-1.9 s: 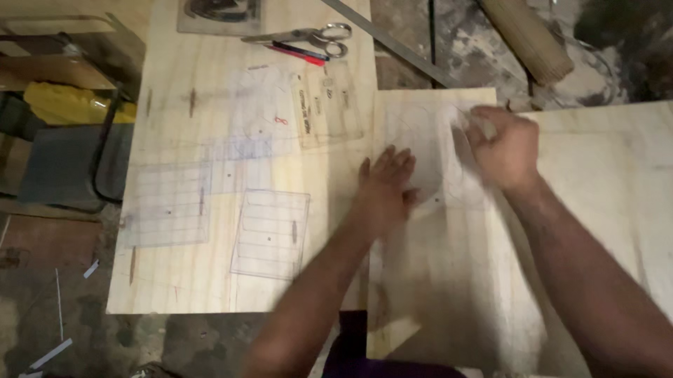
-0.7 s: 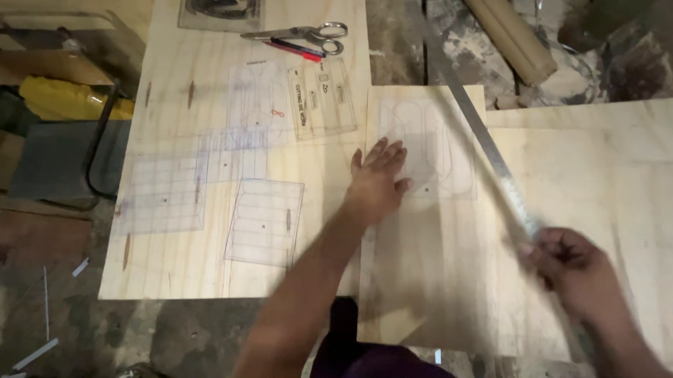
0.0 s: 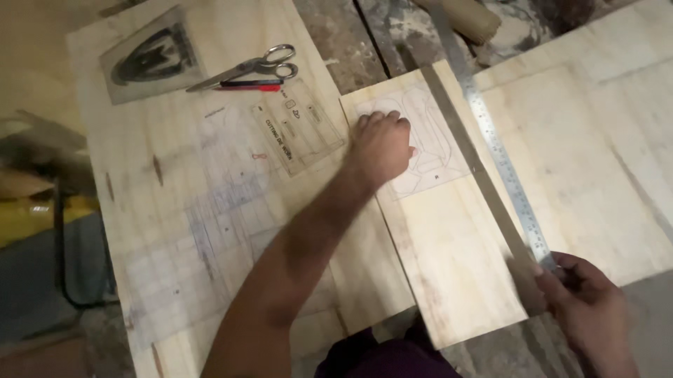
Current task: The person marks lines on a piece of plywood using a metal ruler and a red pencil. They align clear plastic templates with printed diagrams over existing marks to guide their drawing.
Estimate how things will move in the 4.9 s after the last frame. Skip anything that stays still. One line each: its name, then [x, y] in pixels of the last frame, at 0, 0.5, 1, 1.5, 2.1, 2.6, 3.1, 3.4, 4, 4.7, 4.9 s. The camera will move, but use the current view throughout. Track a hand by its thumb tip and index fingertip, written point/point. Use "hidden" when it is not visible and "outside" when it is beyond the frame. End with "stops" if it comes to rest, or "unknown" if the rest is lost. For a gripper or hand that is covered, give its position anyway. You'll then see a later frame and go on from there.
long steel ruler: [510, 181] [497, 190] [465, 182] [462, 180] [459, 192] [455, 189] [457, 189] [456, 190] [455, 188] [458, 190] [459, 191]
left hand: [413, 152]/[401, 135] [425, 168]/[415, 110] [423, 165]/[413, 105] [421, 169]/[411, 103] [420, 176]/[415, 112] [418, 174]/[414, 110] stops
right hand: [541, 272]/[548, 261] [530, 297]/[548, 287] [505, 279]/[528, 267] [500, 275]/[526, 268] [486, 292]/[509, 280] [483, 290]/[506, 278] [483, 287]/[508, 274] [483, 286]/[507, 275] [482, 281]/[503, 269] [488, 277]/[509, 266] [488, 281]/[511, 270]

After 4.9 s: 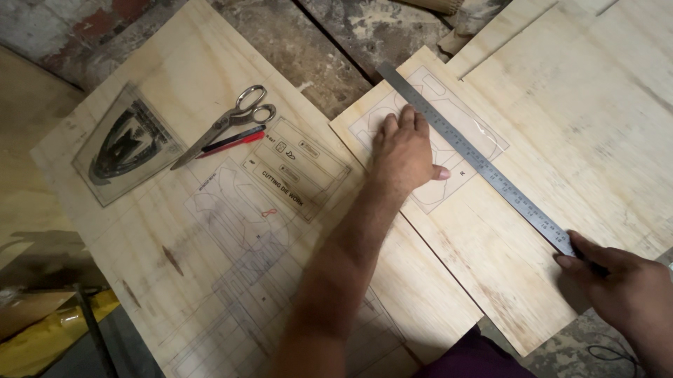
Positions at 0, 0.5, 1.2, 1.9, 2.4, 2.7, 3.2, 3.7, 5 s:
long steel ruler: [494, 177] [500, 170] [505, 176] [512, 193] [514, 192] [506, 190] [530, 180] [530, 175] [516, 169]
red pencil: [233, 144] [233, 144] [248, 146] [323, 131] [612, 272] [562, 251] [590, 232] [600, 226] [566, 204]
left hand: [448, 176]/[414, 108] [442, 167]/[413, 109] [240, 154]/[242, 149] [314, 141]/[318, 133] [475, 172]/[474, 146] [399, 93]/[362, 56] [422, 72]/[397, 54] [414, 65]/[392, 50] [422, 66]/[401, 54]
right hand: [562, 263]/[581, 242] [567, 249]/[581, 233] [540, 244]/[550, 230] [536, 266]/[543, 240] [536, 240]/[534, 233] [535, 233]/[545, 215] [560, 214]/[573, 202] [574, 201]/[587, 189] [519, 179]/[525, 179]

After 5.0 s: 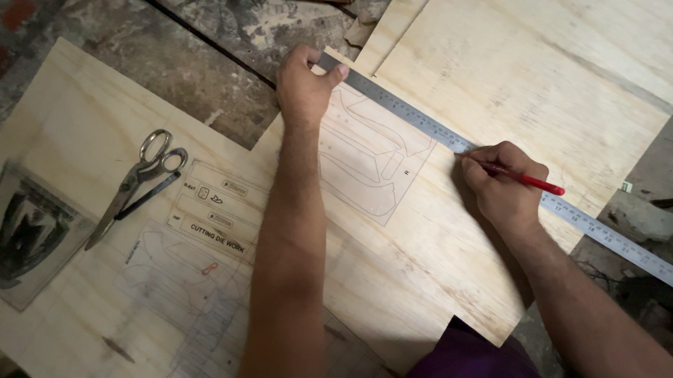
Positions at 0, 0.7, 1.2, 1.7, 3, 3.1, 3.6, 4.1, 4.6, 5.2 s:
long steel ruler: [463, 147] [464, 148] [479, 160] [417, 241] [389, 237] [387, 237] [388, 239] [388, 237] [396, 243] [409, 233]
red pencil: [515, 175] [539, 172] [632, 250] [581, 350] [438, 278] [432, 280] [434, 285] [435, 279] [526, 304] [586, 314]
left hand: [345, 67]/[320, 60] [348, 69]/[322, 59] [341, 72]/[312, 60] [287, 157]/[255, 145] [275, 167]/[247, 157] [276, 166]/[248, 156] [278, 168]/[250, 159] [278, 167]/[251, 158] [277, 166]/[249, 158] [247, 165]/[226, 159]
right hand: [467, 159]/[472, 158] [475, 160]/[481, 164] [589, 234]/[613, 232] [537, 324]/[561, 313] [397, 263]/[400, 256] [390, 262]/[397, 260] [389, 260]/[396, 263] [389, 259]/[397, 260] [497, 258]/[483, 249] [553, 307]/[561, 279]

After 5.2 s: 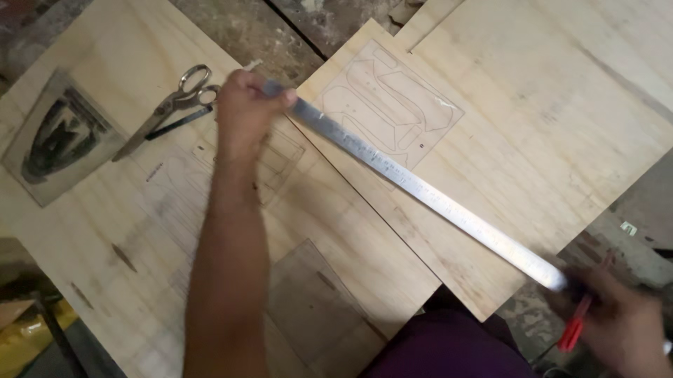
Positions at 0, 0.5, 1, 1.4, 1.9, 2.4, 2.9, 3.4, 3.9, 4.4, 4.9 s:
long steel ruler: [431, 196] [500, 202] [498, 202] [494, 205] [488, 187] [490, 177] [483, 178] [478, 178] [486, 176] [484, 180] [488, 175]
red pencil: [582, 310] [599, 168] [576, 157] [618, 102] [497, 114] [496, 116] [493, 117] [485, 118] [420, 178] [403, 203] [436, 184]
left hand: [294, 94]/[274, 85] [325, 264]/[305, 282] [508, 275]/[434, 256] [505, 221]/[426, 249] [486, 191]/[416, 254] [482, 188]/[415, 250] stops
right hand: [551, 298]/[566, 274] [563, 185]/[561, 163] [543, 170]/[534, 159] [556, 126]/[519, 124] [491, 156]/[482, 158] [488, 161]/[480, 160] [483, 160]/[474, 157] [474, 159]/[467, 154] [448, 180]/[445, 173] [408, 222]/[402, 223] [457, 191]/[452, 185]

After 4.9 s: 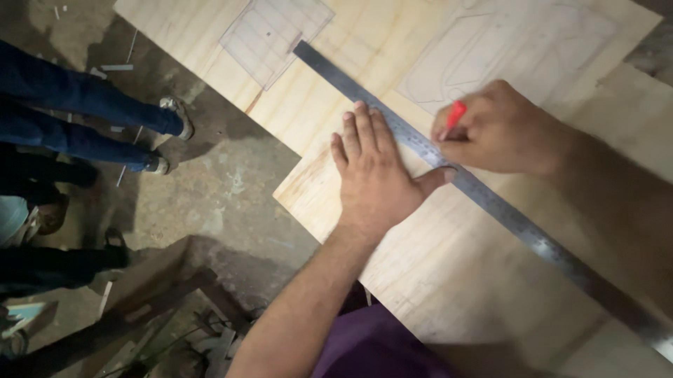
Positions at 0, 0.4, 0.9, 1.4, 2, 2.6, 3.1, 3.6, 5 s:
long steel ruler: [469, 185] [477, 199] [481, 210] [486, 217] [509, 248] [600, 134] [622, 95] [617, 101] [510, 207]
red pencil: [451, 122] [532, 219] [497, 181] [614, 319] [568, 303] outside outside outside [546, 272]
left hand: [455, 178]/[369, 110] [454, 184]/[369, 118] [455, 186]/[371, 120] [450, 188]/[373, 125] [339, 126]/[299, 81] outside outside outside [373, 82]/[360, 58]
right hand: [444, 149]/[451, 143] [525, 229]/[551, 225] [464, 185]/[466, 176] [568, 270]/[573, 252] [555, 282]/[567, 263] [668, 242]/outside outside outside [494, 218]/[491, 220]

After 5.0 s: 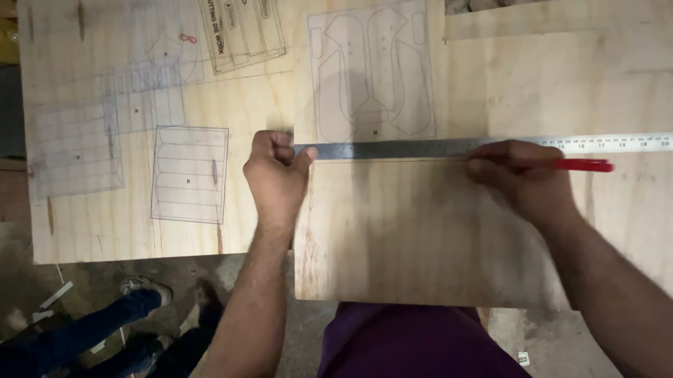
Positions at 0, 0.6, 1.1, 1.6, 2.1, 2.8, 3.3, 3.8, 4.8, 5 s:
long steel ruler: [484, 146] [475, 150] [475, 149] [483, 146] [435, 68] [445, 142] stops
red pencil: [549, 164] [523, 170] [525, 167] [554, 165] [560, 200] [468, 197] [525, 178] [517, 170] [509, 177] [510, 177]
left hand: [311, 149]/[288, 143] [310, 152]/[287, 144] [310, 153]/[287, 145] [303, 147]/[276, 137] [254, 7]/outside [432, 133]/[451, 24] [436, 133]/[449, 18] stops
right hand: [480, 160]/[478, 162] [459, 165]/[462, 158] [458, 166]/[461, 160] [504, 133]/[508, 115] [515, 178]/[539, 148] [456, 189]/[481, 150] [483, 158]/[483, 148] [477, 155]/[480, 147] [472, 152]/[474, 150] [472, 151]/[475, 148]

